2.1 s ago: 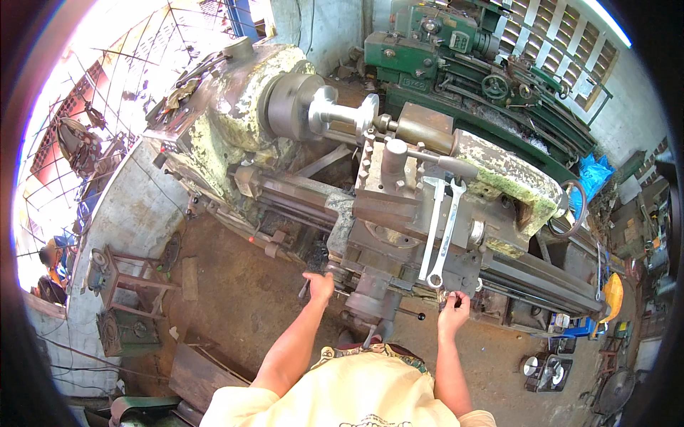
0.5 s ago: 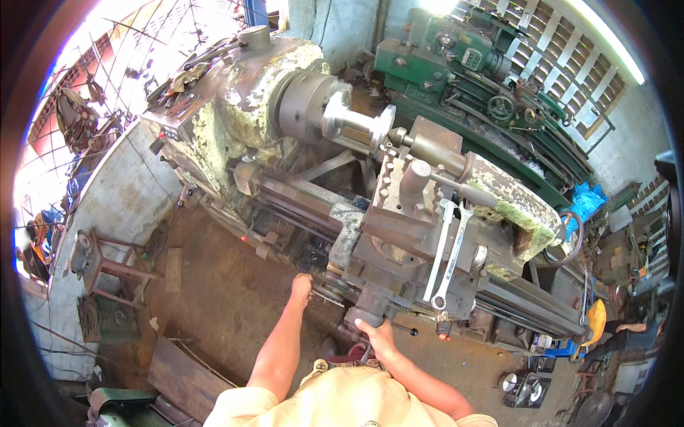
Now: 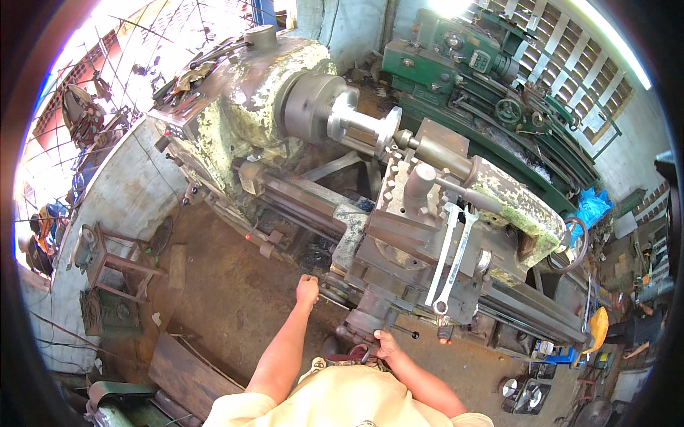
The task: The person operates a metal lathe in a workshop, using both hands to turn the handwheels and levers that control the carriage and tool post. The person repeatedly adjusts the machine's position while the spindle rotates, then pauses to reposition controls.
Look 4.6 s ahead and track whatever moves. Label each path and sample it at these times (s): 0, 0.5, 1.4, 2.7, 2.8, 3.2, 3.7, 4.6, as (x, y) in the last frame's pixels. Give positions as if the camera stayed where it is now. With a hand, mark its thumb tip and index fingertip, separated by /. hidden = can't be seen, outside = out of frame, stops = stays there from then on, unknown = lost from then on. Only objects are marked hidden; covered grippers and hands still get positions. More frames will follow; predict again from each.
short feed lever with orange knob: (445, 335) (445, 335) (445, 335) (445, 313) stops
left hand: (314, 277)/(316, 281) (324, 282)/(303, 279) (333, 288)/(302, 285) (341, 302)/(306, 279) (341, 302)/(306, 280) (340, 302)/(305, 280) (315, 312)/(296, 299) (311, 366)/(305, 364)
right hand: (374, 333)/(361, 320) (370, 332)/(370, 312) (413, 329)/(410, 334) (442, 307)/(444, 307) (439, 307)/(442, 307) (438, 306)/(442, 308) (443, 308)/(444, 307) (442, 303)/(444, 303)

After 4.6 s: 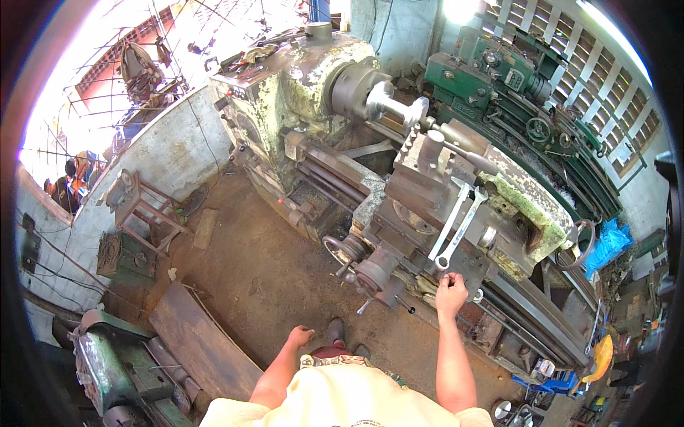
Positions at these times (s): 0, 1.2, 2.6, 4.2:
short feed lever with orange knob: (451, 281) (457, 277) (466, 278) (459, 299)
left hand: (312, 332)/(307, 330) (275, 348)/(272, 347) (275, 343)/(273, 343) (279, 348)/(277, 347)
right hand: (448, 276)/(449, 277) (451, 274)/(454, 274) (457, 274)/(459, 275) (390, 386)/(393, 387)

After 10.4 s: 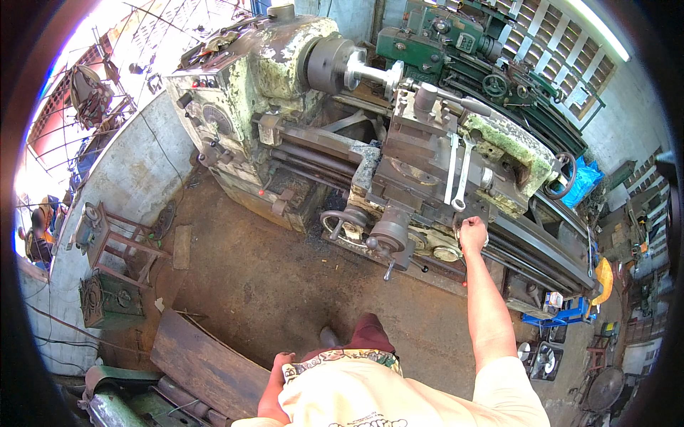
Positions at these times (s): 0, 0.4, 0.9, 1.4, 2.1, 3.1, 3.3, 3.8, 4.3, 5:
left hand: (295, 353)/(293, 357) (294, 353)/(293, 356) (294, 353)/(292, 357) (294, 353)/(293, 357) (295, 353)/(293, 357) (295, 353)/(294, 356) (295, 353)/(293, 355) (295, 353)/(292, 355) (297, 352)/(294, 355) (292, 328)/(291, 334)

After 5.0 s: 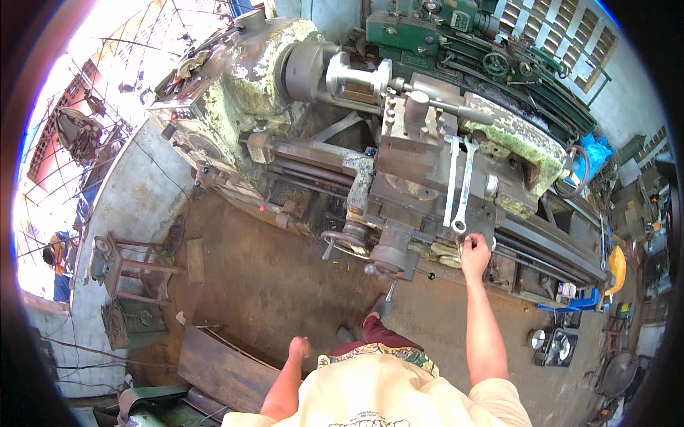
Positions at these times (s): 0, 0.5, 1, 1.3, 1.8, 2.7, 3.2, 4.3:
short feed lever with orange knob: (471, 242) (472, 248) (473, 253) (474, 255) (461, 269) stops
left hand: (307, 339)/(306, 344) (333, 279)/(328, 275) (353, 250)/(328, 235) (354, 253)/(327, 236) (347, 257)/(324, 236) (349, 240)/(318, 239) (348, 237)/(317, 240) (346, 235)/(314, 240)
right hand: (469, 237)/(471, 238) (466, 244)/(469, 247) (465, 247)/(469, 247) (469, 249)/(472, 249) (447, 276)/(442, 279) (438, 277)/(427, 277) (439, 276)/(428, 277) (467, 277)/(461, 279)

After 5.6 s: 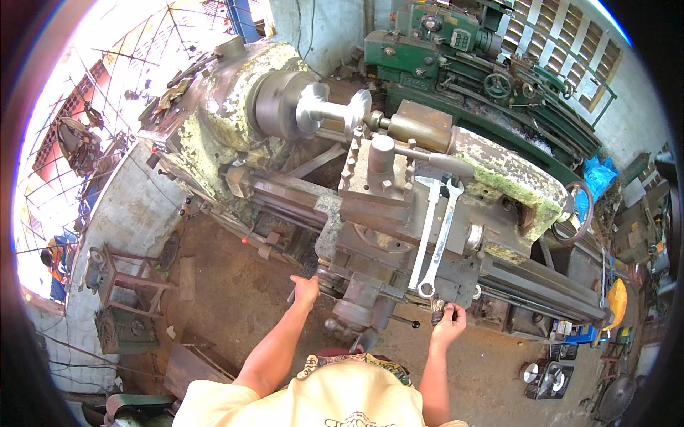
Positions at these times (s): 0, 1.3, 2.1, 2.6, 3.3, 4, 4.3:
spoked carriage handwheel: (316, 288) (317, 288) (323, 290) (327, 301) (328, 298) (325, 292) (324, 292)
cross-slide crank with round dial: (351, 316) (351, 316) (351, 316) (363, 331) (360, 331) (363, 323) (363, 323)
lathe carriage with tool post: (385, 228) (385, 227) (393, 231) (406, 253) (399, 248) (397, 234) (398, 231)
left hand: (315, 276)/(289, 278) (316, 276)/(290, 279) (324, 285)/(314, 300) (352, 319)/(355, 319) (319, 284)/(308, 287) (322, 283)/(293, 282) (322, 281)/(293, 282)
right hand: (450, 306)/(447, 308) (451, 306)/(448, 306) (386, 327)/(395, 316) (348, 323)/(375, 314) (382, 330)/(358, 318) (422, 322)/(417, 326) (421, 322)/(416, 327)

